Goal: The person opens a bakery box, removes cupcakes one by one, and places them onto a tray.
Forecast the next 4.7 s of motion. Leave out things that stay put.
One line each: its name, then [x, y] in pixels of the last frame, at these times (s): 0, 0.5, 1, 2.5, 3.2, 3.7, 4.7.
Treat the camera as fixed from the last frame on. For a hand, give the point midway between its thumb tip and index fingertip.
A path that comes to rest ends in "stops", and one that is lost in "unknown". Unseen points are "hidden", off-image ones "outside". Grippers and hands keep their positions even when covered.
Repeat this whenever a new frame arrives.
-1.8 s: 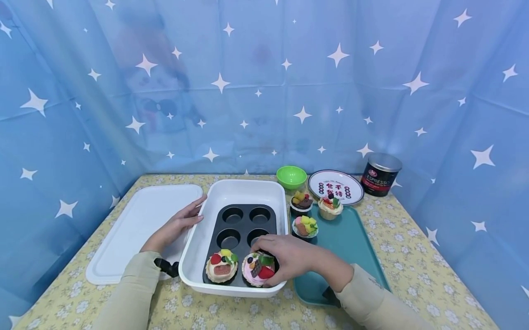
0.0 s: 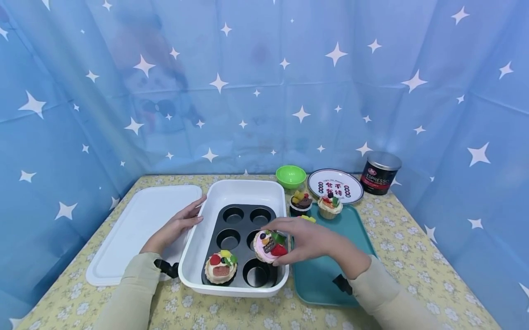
pink frosted cupcake with strawberry: [270, 247] [289, 231] [302, 222] [334, 210] [334, 223] [335, 226] [335, 228]
right hand: [274, 248] [292, 233] [306, 223] [339, 210] [340, 222] stops

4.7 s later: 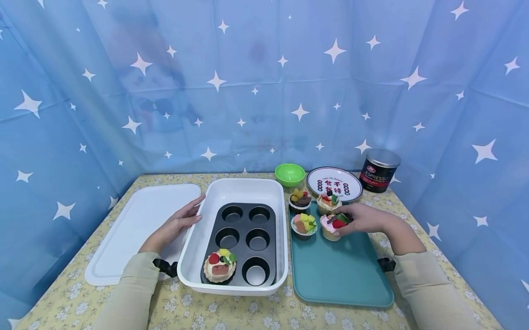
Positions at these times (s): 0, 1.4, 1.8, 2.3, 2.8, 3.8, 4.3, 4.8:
right hand: [339, 223] [331, 217] [309, 218] [255, 242] [222, 260] [219, 270] stops

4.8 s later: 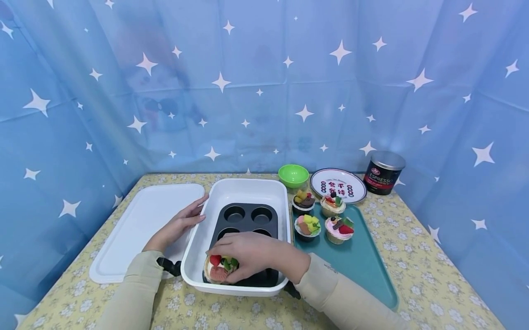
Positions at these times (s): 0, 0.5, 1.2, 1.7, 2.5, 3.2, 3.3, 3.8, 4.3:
cream frosted cupcake with fruit and wafer: [221, 269] [223, 264] [236, 250] [265, 238] [301, 237] [314, 254] [314, 255] stops
right hand: [221, 269] [222, 265] [237, 252] [267, 242] [302, 238] [317, 255] stops

